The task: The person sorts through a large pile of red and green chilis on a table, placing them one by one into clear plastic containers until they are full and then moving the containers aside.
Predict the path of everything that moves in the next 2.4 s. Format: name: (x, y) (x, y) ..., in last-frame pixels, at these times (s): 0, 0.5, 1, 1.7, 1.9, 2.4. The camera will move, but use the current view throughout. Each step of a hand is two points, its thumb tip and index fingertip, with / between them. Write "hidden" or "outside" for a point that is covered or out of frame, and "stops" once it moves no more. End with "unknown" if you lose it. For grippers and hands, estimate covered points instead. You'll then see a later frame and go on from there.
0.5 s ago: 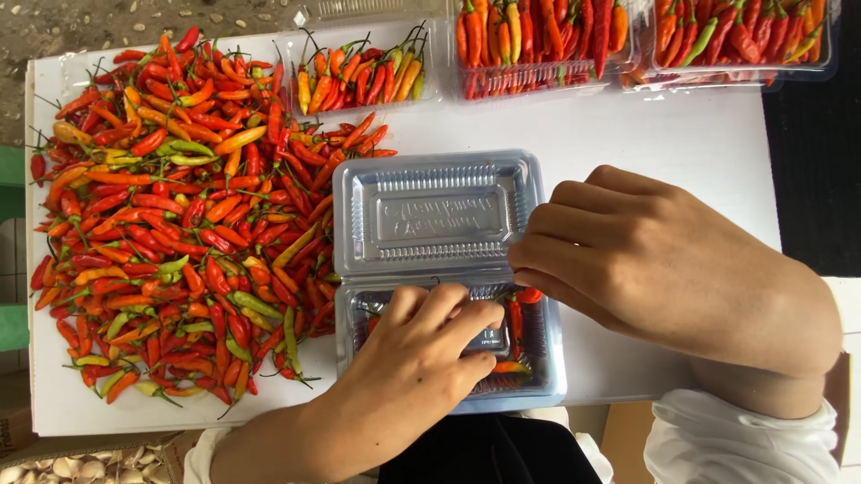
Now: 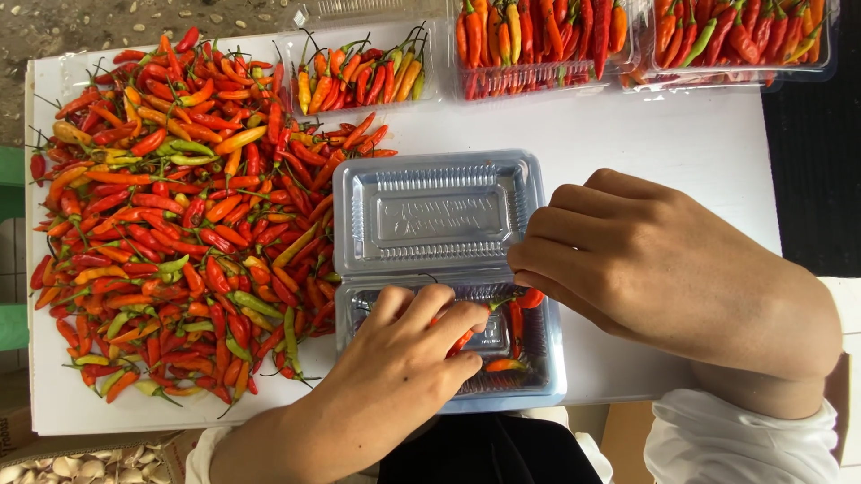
slender red chili: (460, 337) (471, 322) (467, 329) (460, 330) (450, 327) (435, 337)
plump red-orange chili: (530, 297) (530, 299) (532, 299) (506, 314) (499, 318) (482, 328)
left hand: (462, 365)/(452, 369) (492, 345)/(486, 328) (491, 318)/(468, 309) (440, 303)/(437, 271) (434, 303)/(433, 268) (421, 297)/(434, 271)
right hand: (524, 264)/(528, 261) (523, 269)/(541, 266) (529, 274)/(543, 273) (469, 319)/(437, 308) (466, 319)/(429, 306) (462, 327)/(442, 322)

